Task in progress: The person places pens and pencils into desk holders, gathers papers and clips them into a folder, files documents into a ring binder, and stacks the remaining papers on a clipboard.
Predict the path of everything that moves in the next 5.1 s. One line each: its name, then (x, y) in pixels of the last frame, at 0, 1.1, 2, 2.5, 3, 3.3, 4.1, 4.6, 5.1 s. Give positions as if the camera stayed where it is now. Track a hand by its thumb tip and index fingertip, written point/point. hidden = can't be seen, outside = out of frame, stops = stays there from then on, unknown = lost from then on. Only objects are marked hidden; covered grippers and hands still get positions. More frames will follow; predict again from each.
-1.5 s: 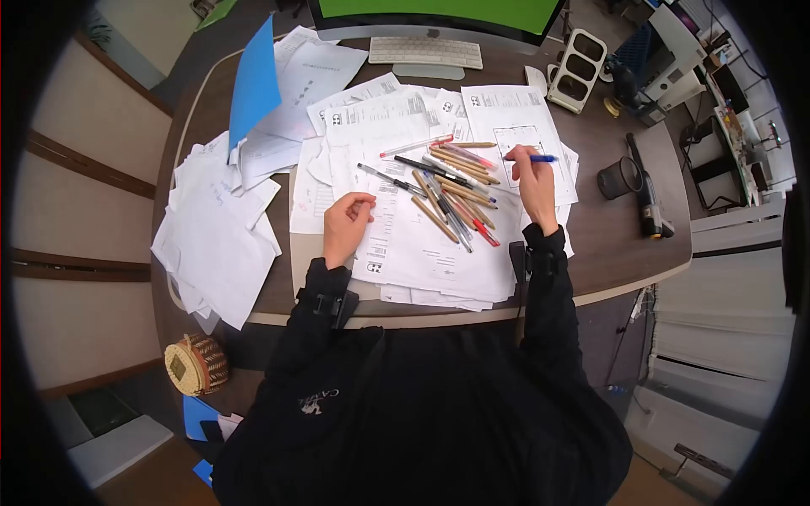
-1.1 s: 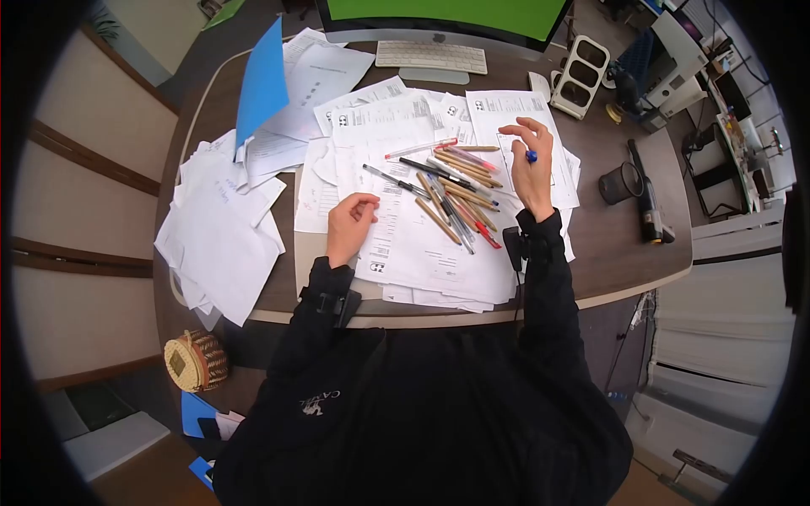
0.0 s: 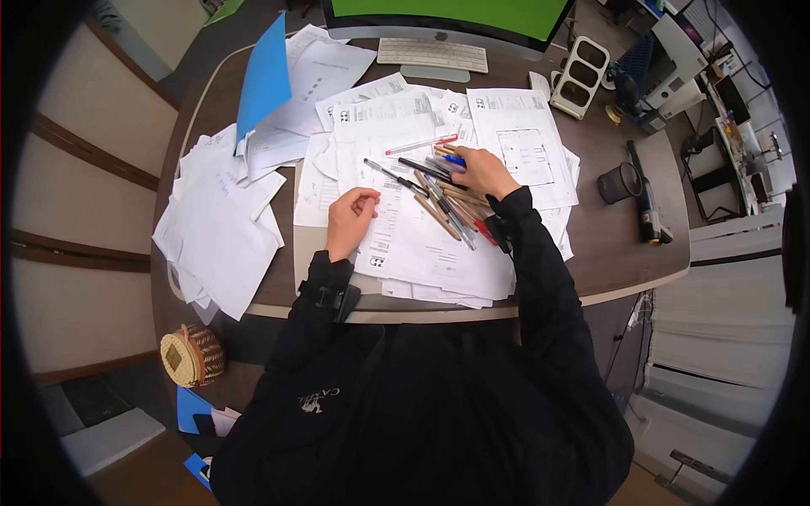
bunch of pens with blue-capped pen: (456, 161) (468, 167) (513, 142) (517, 140) (435, 134) (406, 137) (417, 154) (391, 135) (386, 155)
clear pen with red cap: (423, 144) (423, 144) (423, 144) (423, 144) (423, 144) (398, 150) hidden hidden hidden
right hand: (453, 172)/(460, 163) (471, 181)/(475, 173) (496, 149)/(500, 143) (487, 142)/(487, 134) (427, 137)/(435, 130) (412, 147)/(414, 138) (417, 170)/(423, 155) (387, 151)/(397, 139) (386, 166)/(394, 155)

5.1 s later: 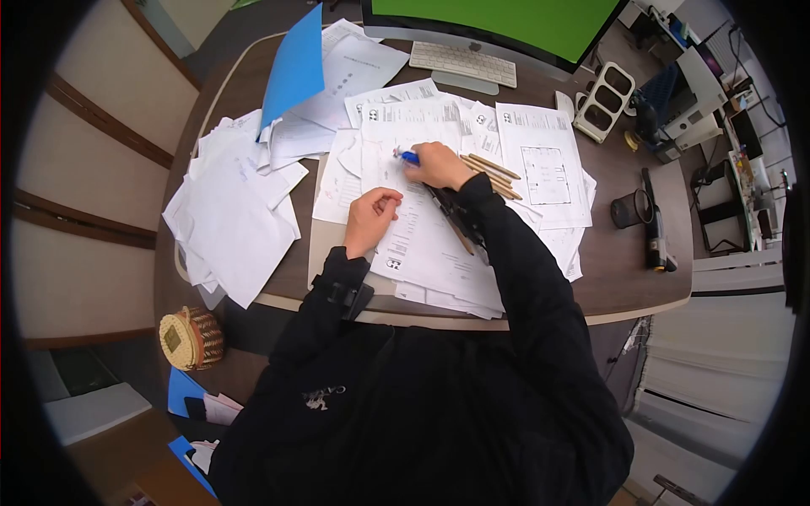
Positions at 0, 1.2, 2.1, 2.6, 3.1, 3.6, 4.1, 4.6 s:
bunch of pens with blue-capped pen: (411, 158) (471, 224) (520, 206) (502, 213) (472, 222) (490, 218) (485, 222) (533, 215)
right hand: (411, 170)/(419, 160) (473, 237)/(479, 226) (505, 219)/(488, 202) (485, 218)/(494, 219) (477, 230)/(483, 221) (487, 230)/(497, 221) (486, 236)/(498, 232) (517, 206)/(522, 197)

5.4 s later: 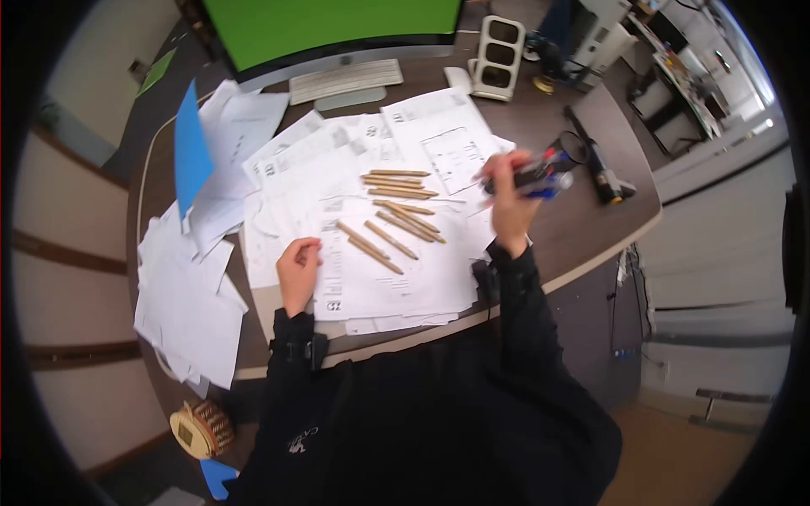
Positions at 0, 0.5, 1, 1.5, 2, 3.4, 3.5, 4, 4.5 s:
bunch of pens with blue-capped pen: (532, 175) (596, 121) (581, 116) (573, 143) (572, 149) (574, 156) stops
right hand: (497, 159)/(500, 167) (582, 108)/(582, 115) (565, 112)/(570, 117) (555, 143)/(567, 135) (557, 152)/(577, 129) (430, 210)/(437, 183) (419, 216)/(428, 174) (394, 227)/(393, 181) (395, 221)/(398, 197)

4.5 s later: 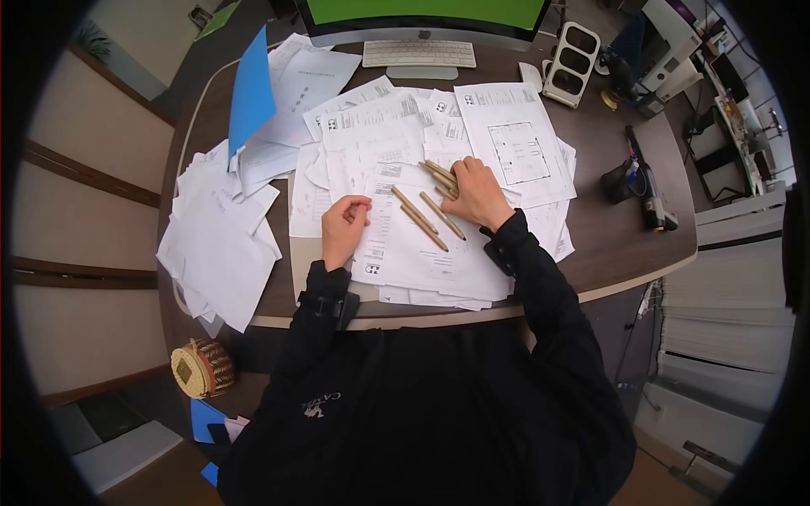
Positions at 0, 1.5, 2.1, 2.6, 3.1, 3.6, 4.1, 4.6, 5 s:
bunch of wooden pencils: (445, 181) (417, 205) (418, 209) (464, 184) (458, 195) (455, 168) (418, 194) stops
left hand: (362, 207)/(368, 202) (374, 206)/(375, 198) (396, 203)/(398, 192) (389, 186)/(389, 181) (419, 206)/(420, 204) (399, 184)/(430, 182) (423, 186)/(427, 179) (403, 179)/(419, 175) (403, 185)/(417, 175)
right hand: (450, 198)/(458, 175) (422, 219)/(430, 209) (424, 222)/(431, 210) (444, 176)/(449, 175) (459, 169)/(458, 171) (440, 158)/(443, 148) (410, 196)/(407, 190) (432, 185)/(416, 189) (442, 181)/(417, 183)

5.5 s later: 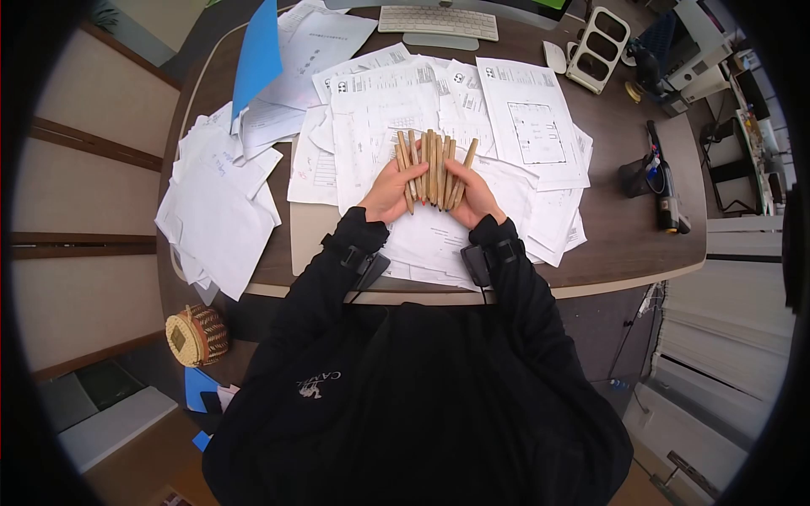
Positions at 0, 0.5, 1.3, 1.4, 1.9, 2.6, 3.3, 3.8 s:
bunch of wooden pencils: (434, 170) (435, 172) (436, 174) (436, 174) (443, 173) (447, 177) stops
left hand: (423, 162)/(428, 146) (419, 160)/(431, 148) (424, 168)/(425, 145) (423, 167)/(423, 142) (432, 165)/(431, 144) (439, 173)/(430, 139) stops
right hand: (451, 157)/(430, 154) (440, 185)/(429, 161) (436, 186)/(428, 156) (438, 184)/(430, 153) (450, 191)/(437, 156) (457, 195)/(443, 151) (456, 196)/(449, 145) (451, 197)/(449, 145)

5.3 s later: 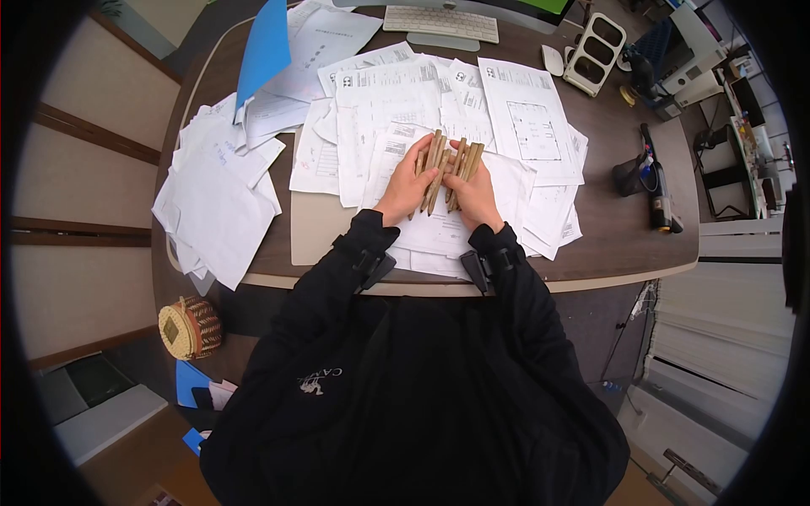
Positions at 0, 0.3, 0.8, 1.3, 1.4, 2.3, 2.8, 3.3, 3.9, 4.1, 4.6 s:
bunch of wooden pencils: (448, 172) (449, 172) (451, 172) (456, 171) (455, 171) (458, 168) (459, 169) (460, 170) (469, 172) stops
wooden pencil: hidden hidden hidden hidden hidden hidden hidden (429, 162) (393, 166) (394, 168) (399, 160)
left hand: (435, 171)/(431, 136) (432, 169)/(431, 133) (432, 171)/(440, 146) (427, 171)/(438, 145) (425, 170)/(437, 145) (441, 181)/(435, 154) (442, 180)/(434, 153) (435, 169)/(424, 142) (394, 148)/(393, 152) (400, 150)/(392, 156) (420, 168)/(404, 159)
right hand: (447, 180)/(453, 144) (448, 177)/(454, 144) (447, 170)/(454, 144) stops

